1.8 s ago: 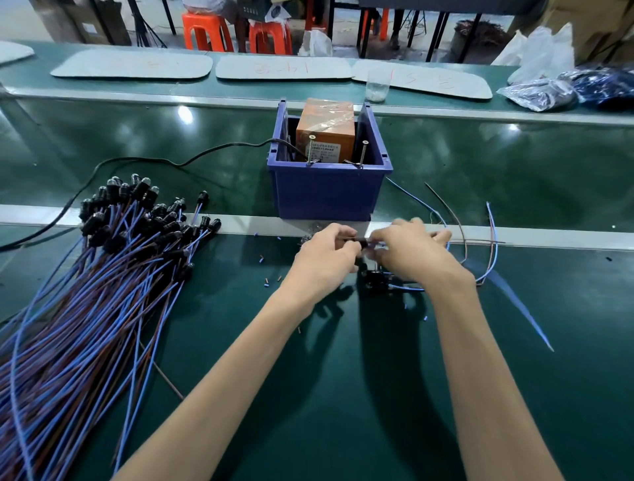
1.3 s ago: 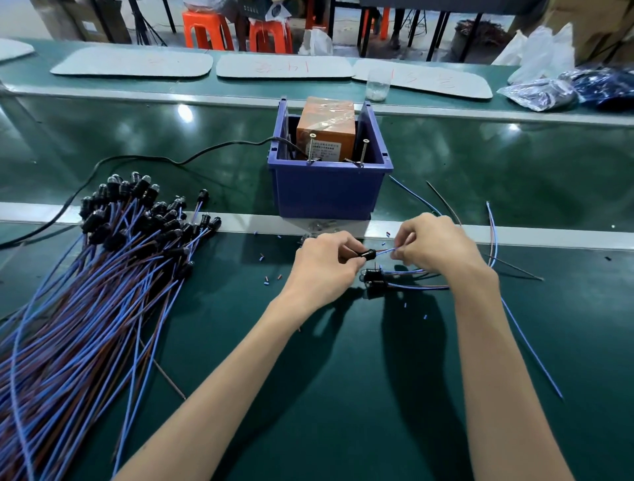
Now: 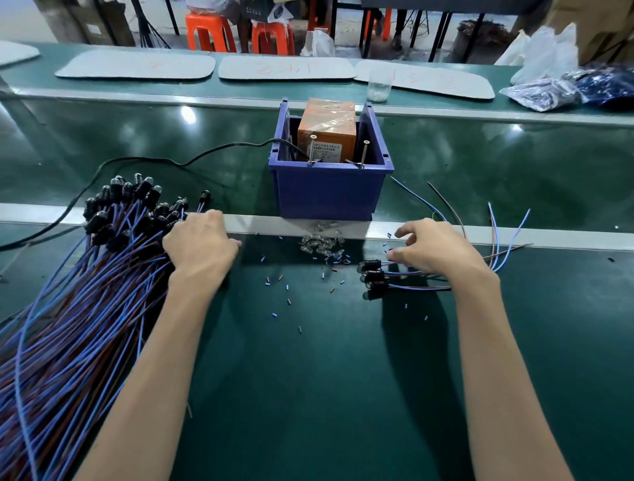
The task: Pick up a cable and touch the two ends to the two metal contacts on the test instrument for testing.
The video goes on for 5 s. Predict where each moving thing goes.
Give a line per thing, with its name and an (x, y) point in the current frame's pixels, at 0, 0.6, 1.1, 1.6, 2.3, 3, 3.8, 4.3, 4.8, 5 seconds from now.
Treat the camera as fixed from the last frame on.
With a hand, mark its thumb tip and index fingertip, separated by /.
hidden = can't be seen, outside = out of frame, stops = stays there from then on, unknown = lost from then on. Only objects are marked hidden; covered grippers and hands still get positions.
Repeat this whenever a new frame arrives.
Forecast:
blue and brown cable with black bulb socket: hidden (176, 294) (234, 212) (306, 182) (335, 248) (334, 277) (336, 289) (344, 285) (355, 275) (360, 265)
left hand: (237, 239)/(218, 228) (206, 229)/(200, 219) (290, 186)/(300, 179) (324, 201)/(340, 182) (235, 209)/(271, 213) (293, 176)/(323, 177) (331, 190)/(337, 196) (324, 193)/(324, 198) (327, 194)/(324, 168) (303, 188)/(300, 164)
right hand: (389, 253)/(393, 233) (355, 232)/(360, 228) (306, 205)/(299, 207) (381, 150)/(355, 157) (419, 155)/(456, 201) (331, 207)/(322, 219) (332, 203)/(335, 207) (364, 184)/(368, 189) (400, 178)/(400, 154) (407, 181)/(407, 158)

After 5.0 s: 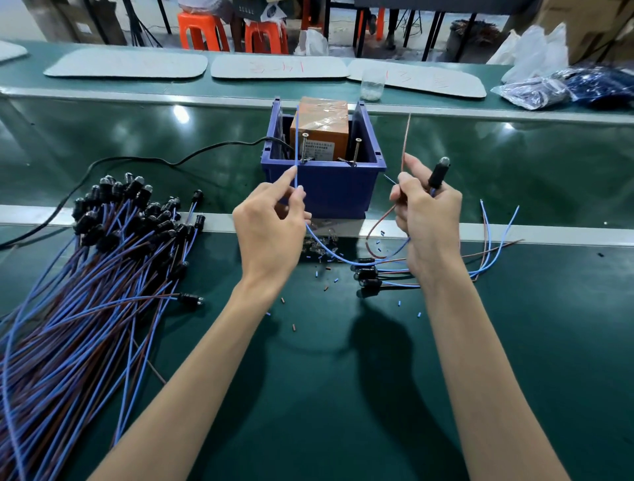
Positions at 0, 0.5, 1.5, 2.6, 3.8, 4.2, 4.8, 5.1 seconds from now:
blue and brown cable with black bulb socket: (355, 262) (360, 235) (360, 237) (355, 252) (356, 254) (353, 251) (354, 256) (351, 259)
left hand: (297, 185)/(293, 162) (258, 183)/(270, 167) (254, 195)/(273, 183) (267, 205)/(290, 195) (267, 201)/(292, 192) (261, 199)/(285, 194) (265, 197)/(288, 192) (272, 190)/(285, 187)
right hand: (401, 178)/(400, 155) (408, 188)/(397, 172) (407, 202)/(395, 188) (403, 200)/(386, 189) (399, 198)/(382, 190) (397, 196)/(380, 190) (396, 198)/(378, 192) (396, 185)/(384, 184)

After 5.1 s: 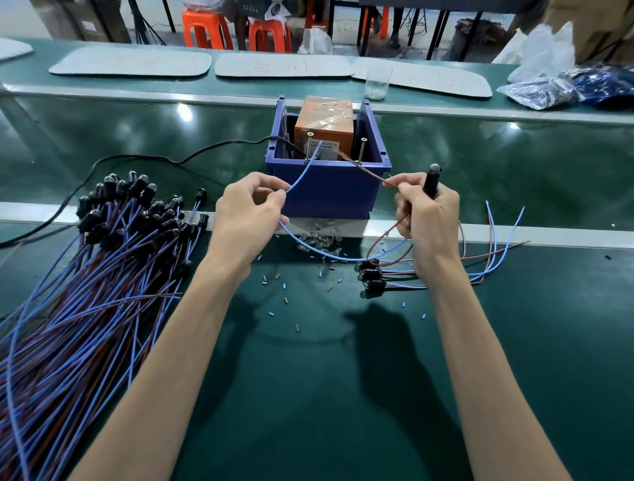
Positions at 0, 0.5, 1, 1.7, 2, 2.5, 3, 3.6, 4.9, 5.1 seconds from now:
blue and brown cable with black bulb socket: (355, 260) (343, 280) (344, 296) (343, 295) (341, 297) (346, 303) (344, 314) (342, 292) (323, 306) (328, 299)
left hand: (275, 190)/(289, 187) (294, 181)/(314, 172) (337, 180)/(358, 187) (349, 200)/(355, 228) (350, 203)/(356, 230) (353, 215)/(355, 249) (362, 223)/(350, 262) (346, 205)/(332, 243) (293, 178)/(315, 189) (311, 194)/(333, 194)
right hand: (400, 186)/(389, 185) (378, 193)/(362, 193) (347, 225)/(343, 229) (357, 178)/(362, 182) (362, 179)/(365, 186) (393, 167)/(387, 169) (363, 190)/(364, 195) (409, 171)/(399, 182) (345, 171)/(332, 209) (340, 198)/(331, 204)

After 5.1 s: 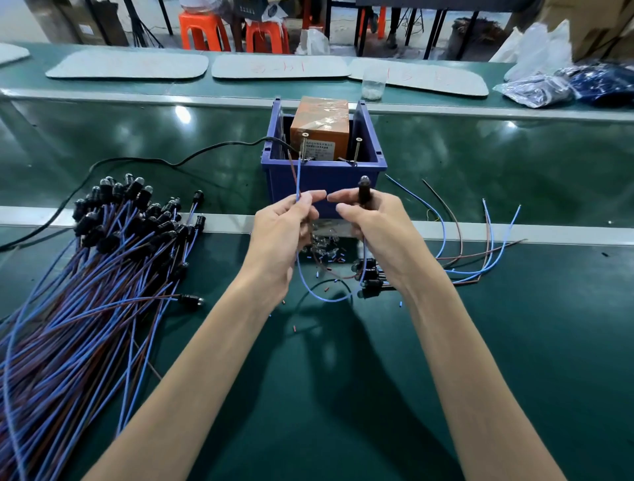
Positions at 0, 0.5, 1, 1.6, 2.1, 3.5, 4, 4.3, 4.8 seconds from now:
blue and brown cable with black bulb socket: (325, 300) (327, 305) (337, 281) (359, 217) (356, 227) (533, 115) (475, 277) stops
left hand: (307, 194)/(329, 195) (327, 193)/(326, 209) (288, 187)/(288, 183) (271, 153)/(279, 157) (281, 159)/(288, 162) (390, 267)/(424, 222) (375, 250)/(373, 240) (367, 259)/(367, 254) (198, 312)/(177, 297)
right hand: (336, 198)/(327, 204) (324, 185)/(320, 203) (383, 174)/(372, 181) (401, 167)/(390, 159) (393, 169)/(379, 163) (508, 107)/(499, 55) (377, 252)/(364, 247) (390, 252)/(370, 254) (356, 243)/(348, 232)

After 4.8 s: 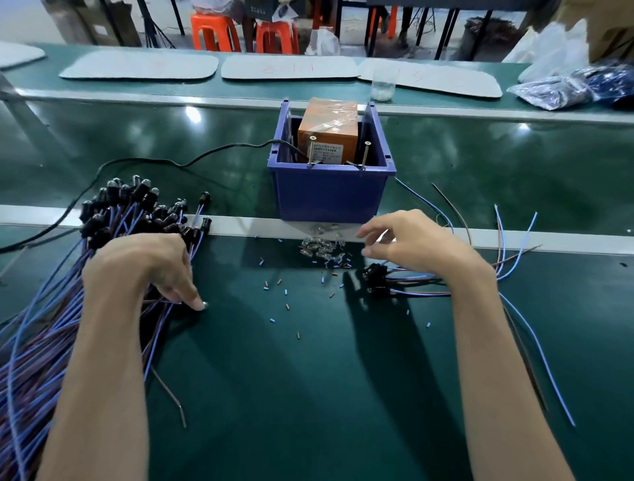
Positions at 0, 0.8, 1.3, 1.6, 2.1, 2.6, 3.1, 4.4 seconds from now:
blue and brown cable with black bulb socket: (109, 307) (156, 262) (335, 204) (341, 252) (343, 265) (369, 307) (352, 311) (338, 296)
left hand: (201, 315)/(181, 300) (260, 233)/(267, 208) (371, 227)/(373, 246) (322, 226)/(356, 230) (263, 234)/(298, 249) (325, 223)/(351, 266) (325, 220)/(336, 249) (318, 209)/(350, 212)
right hand: (362, 248)/(355, 237) (267, 212)/(258, 228) (484, 159)/(459, 174) (449, 143)/(463, 179) (451, 171)/(461, 203) (427, 164)/(410, 188) (345, 177)/(327, 187) (327, 191)/(329, 199)

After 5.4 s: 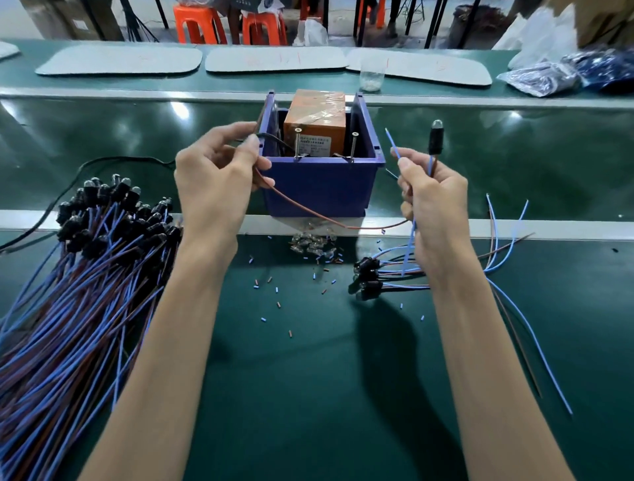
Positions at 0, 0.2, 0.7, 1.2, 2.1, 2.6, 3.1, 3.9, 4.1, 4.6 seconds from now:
blue and brown cable with black bulb socket: (381, 228) (377, 228) (374, 231) (372, 229) stops
left hand: (250, 134)/(259, 124) (246, 154)/(257, 145) (256, 174)/(270, 166) (259, 176)/(273, 168) (262, 178)/(276, 172) (255, 171)/(266, 163) (263, 174)/(277, 167) stops
right hand: (399, 163)/(390, 155) (395, 165)/(389, 167) (396, 172)/(388, 172) (388, 171)/(381, 168) (382, 173)/(375, 173) (386, 169)/(379, 169) (381, 168)/(373, 169) (381, 170)/(373, 172) (381, 171)/(373, 171) (380, 169)/(378, 170)

